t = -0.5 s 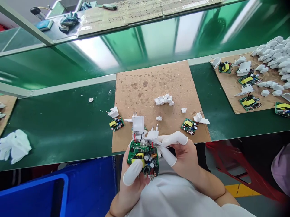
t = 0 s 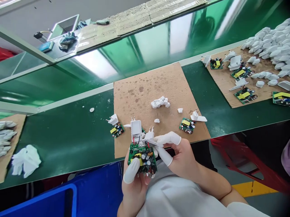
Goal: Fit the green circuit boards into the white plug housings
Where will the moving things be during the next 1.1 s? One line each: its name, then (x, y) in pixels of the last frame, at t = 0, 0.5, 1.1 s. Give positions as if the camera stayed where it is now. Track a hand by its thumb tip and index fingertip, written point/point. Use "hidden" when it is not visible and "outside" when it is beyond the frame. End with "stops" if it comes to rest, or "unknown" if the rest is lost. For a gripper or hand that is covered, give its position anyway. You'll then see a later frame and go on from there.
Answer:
green circuit board with white plug: (137, 147) (139, 148) (136, 153)
green circuit board with white plug: (144, 160) (146, 162) (147, 166)
left hand: (135, 157)/(138, 149) (140, 159)/(143, 148) (141, 171)/(138, 145)
right hand: (156, 147)/(155, 147) (162, 148)/(160, 148) (158, 149)/(157, 151)

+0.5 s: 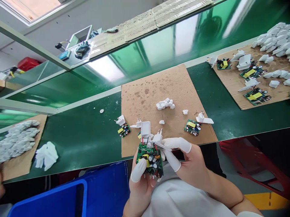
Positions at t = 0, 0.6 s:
green circuit board with white plug: (145, 148) (142, 153)
left hand: (146, 159)/(149, 148) (146, 170)/(144, 145)

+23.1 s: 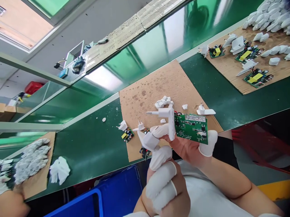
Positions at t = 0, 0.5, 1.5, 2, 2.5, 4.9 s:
green circuit board with white plug: (150, 155) (160, 133) (152, 154) (157, 173) (156, 167) (142, 165)
green circuit board with white plug: (189, 128) (180, 122) (214, 134) (211, 148) (202, 140) (201, 124)
right hand: (202, 128)/(159, 117) (190, 129)/(164, 116) (239, 143)/(199, 119) (209, 162)/(180, 124) (219, 158)/(184, 122) (205, 129)/(176, 118)

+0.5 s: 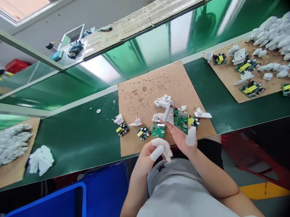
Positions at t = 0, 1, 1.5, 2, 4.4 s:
green circuit board with white plug: (158, 130) (150, 149) (157, 166) (156, 161) (141, 159)
green circuit board with white plug: (180, 120) (214, 133) (209, 146) (203, 138) (204, 122)
left hand: (169, 144)/(169, 150) (146, 155)/(156, 137) (154, 145)/(168, 152) (159, 145)/(162, 145) (146, 148)/(144, 138)
right hand: (190, 127)/(164, 113) (236, 143)/(201, 118) (208, 158)/(180, 122) (218, 155)/(185, 120) (207, 127)/(180, 115)

